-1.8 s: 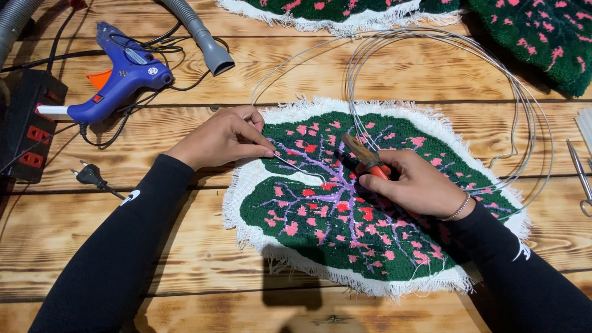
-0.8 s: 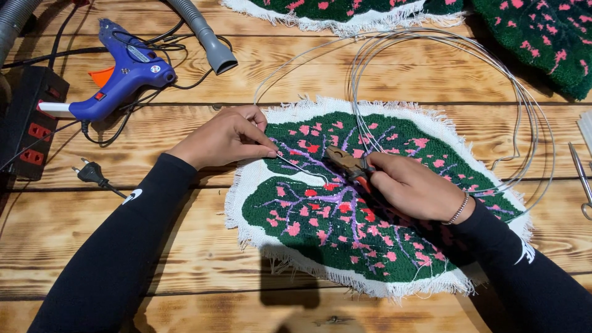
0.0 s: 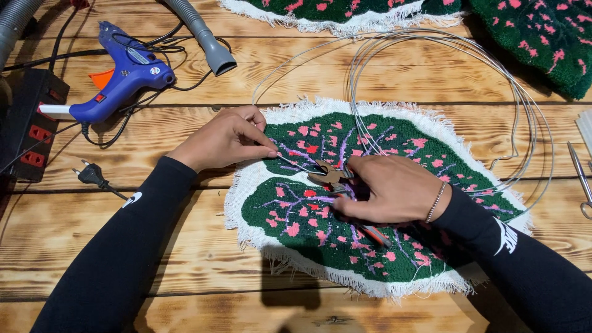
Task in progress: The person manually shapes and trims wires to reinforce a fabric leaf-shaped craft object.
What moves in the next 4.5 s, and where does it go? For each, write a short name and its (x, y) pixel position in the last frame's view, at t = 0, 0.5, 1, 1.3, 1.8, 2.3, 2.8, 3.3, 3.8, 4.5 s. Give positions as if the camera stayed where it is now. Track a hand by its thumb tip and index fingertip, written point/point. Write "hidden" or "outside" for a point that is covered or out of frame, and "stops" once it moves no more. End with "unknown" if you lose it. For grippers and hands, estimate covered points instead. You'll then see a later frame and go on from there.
pliers with red and black handles: (348, 187) (353, 185) (369, 178) (368, 179) (367, 179) (367, 179) (368, 180) (353, 174) (340, 182) (342, 184)
right hand: (345, 199)/(362, 181) (351, 200)/(367, 179) (357, 198)/(381, 178) (354, 198)/(378, 178) (353, 198)/(375, 178) (354, 198)/(376, 179) (354, 200)/(376, 179) (363, 175)/(356, 165) (345, 204)/(358, 176) (344, 200)/(360, 173)

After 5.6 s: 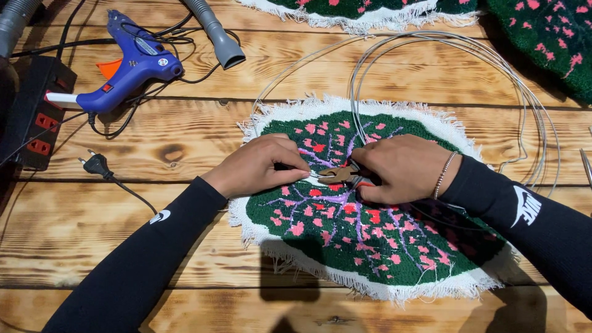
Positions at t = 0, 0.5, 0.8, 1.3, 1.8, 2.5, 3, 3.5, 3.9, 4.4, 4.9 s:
pliers with red and black handles: (360, 177) (359, 176) (359, 171) (370, 175) (364, 177) (361, 184) (364, 185) (365, 183) (356, 192) (372, 196) (365, 183)
left hand: (303, 178)/(305, 173) (301, 176)/(307, 171) (297, 171)/(306, 166) (284, 166)/(297, 162) (295, 177)/(308, 171) (311, 179)/(305, 176) (318, 180)/(311, 178) (322, 169)/(321, 162) (322, 163)/(322, 156) (298, 166)/(310, 160) (293, 175)/(304, 167)
right hand: (364, 191)/(366, 168) (365, 190)/(365, 166) (363, 186)/(364, 162) (367, 193)/(378, 167) (359, 197)/(375, 171) (360, 196)/(367, 173) (364, 196)/(370, 171) (363, 194)/(382, 181) (353, 197)/(378, 195) (380, 198)/(384, 199) (375, 184)/(372, 169)

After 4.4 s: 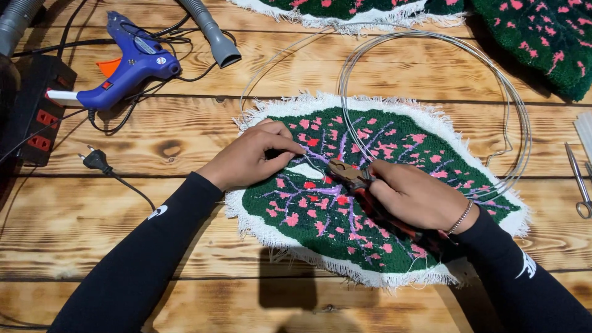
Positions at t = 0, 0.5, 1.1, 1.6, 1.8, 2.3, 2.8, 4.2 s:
pliers with red and black handles: (364, 187) (356, 174) (351, 162) (358, 156) (357, 154) (375, 163) (367, 188) (355, 177)
left hand: (292, 159)/(303, 153) (287, 168)/(298, 161) (291, 167)/(308, 155) (300, 176)/(324, 166) (299, 173)/(323, 164) (295, 168)/(302, 164) stops
right hand: (371, 188)/(375, 191) (365, 175)/(363, 161) (333, 171)/(330, 169) (346, 169)/(341, 173) (343, 166)/(341, 174) (368, 177)/(374, 172) (373, 201)/(378, 181) (364, 190)/(360, 163)

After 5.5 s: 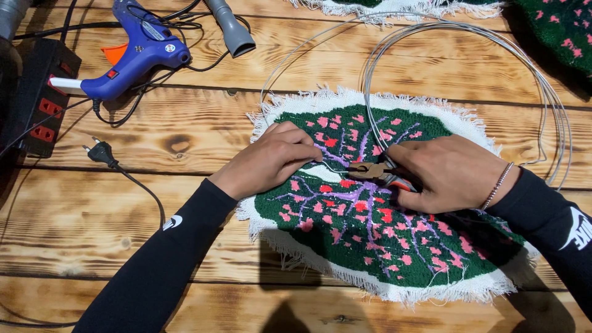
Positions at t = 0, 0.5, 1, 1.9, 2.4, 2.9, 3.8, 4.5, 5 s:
pliers with red and black handles: (391, 176) (390, 176) (392, 176) (387, 178) (381, 189) (382, 185) (387, 179) (389, 182) (402, 171)
left hand: (311, 165)/(319, 159) (309, 166)/(317, 160) (310, 167)/(318, 161) (305, 161)/(315, 154) (301, 156)/(313, 145) (304, 158)/(317, 145) (294, 165)/(316, 156) stops
right hand: (395, 198)/(402, 165) (395, 196)/(403, 165) (397, 197)/(403, 164) (399, 199)/(409, 174) (386, 206)/(396, 183) (378, 210)/(404, 189) (398, 198)/(398, 169) (402, 200)/(403, 176) (421, 184)/(411, 164)

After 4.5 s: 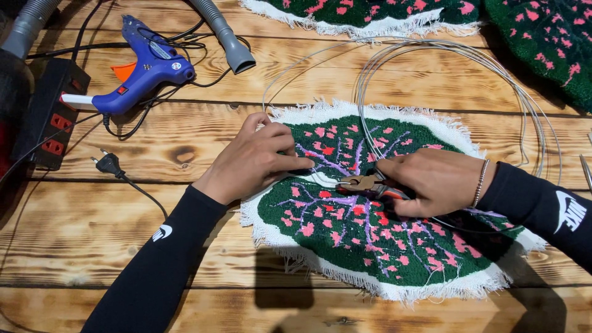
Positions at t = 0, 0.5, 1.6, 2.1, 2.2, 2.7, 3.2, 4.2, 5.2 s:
pliers with red and black handles: (381, 188) (392, 176) (370, 191) (367, 199) (370, 202) (391, 163) (355, 196) (354, 183) (361, 170)
coil of silver wire: (360, 109) (357, 110) (349, 113) (347, 112) (348, 112) (350, 114) (350, 114) (349, 114) (352, 109)
left hand: (296, 175)/(312, 166) (292, 176)/(311, 168) (309, 169)/(313, 158) (314, 174)/(316, 165) (312, 174)/(313, 167) (308, 176)/(311, 170) (307, 172)/(308, 167) (304, 169)/(306, 164) (298, 172)/(304, 165)
right hand: (394, 204)/(393, 181) (411, 188)/(401, 170) (375, 213)/(382, 190) (361, 216)/(383, 201) (369, 218)/(385, 203) (394, 165)/(378, 162) (348, 226)/(376, 188) (361, 196)/(373, 171) (374, 184)/(370, 153)

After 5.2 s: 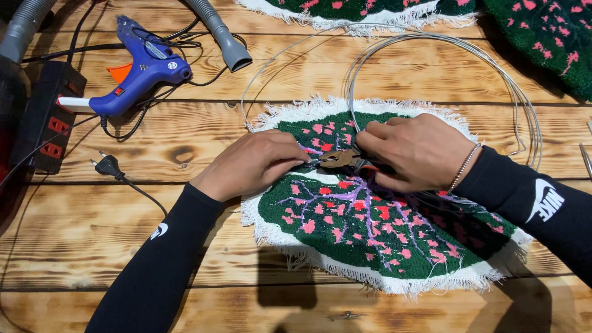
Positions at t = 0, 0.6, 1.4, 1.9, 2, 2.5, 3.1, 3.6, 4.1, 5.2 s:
pliers with red and black handles: (361, 163) (363, 176) (388, 175) (367, 180) (368, 179) (366, 193) (388, 186) (375, 178) (356, 170) (346, 166)
left hand: (298, 167)/(304, 159) (298, 163)/(309, 155) (300, 166)/(309, 155) (305, 169)/(314, 160) (308, 168)/(317, 158) (318, 165)/(319, 156) (309, 168)/(315, 161) (313, 167)/(319, 160) (318, 170)/(319, 163) (311, 173)/(315, 169)
right hand: (374, 177)/(370, 146) (369, 191)/(382, 169) (402, 184)/(405, 163) (365, 193)/(385, 171) (365, 192)/(389, 173) (360, 206)/(384, 203) (378, 205)/(405, 198) (366, 180)/(364, 175) (345, 174)/(348, 182) (335, 175)/(344, 183)

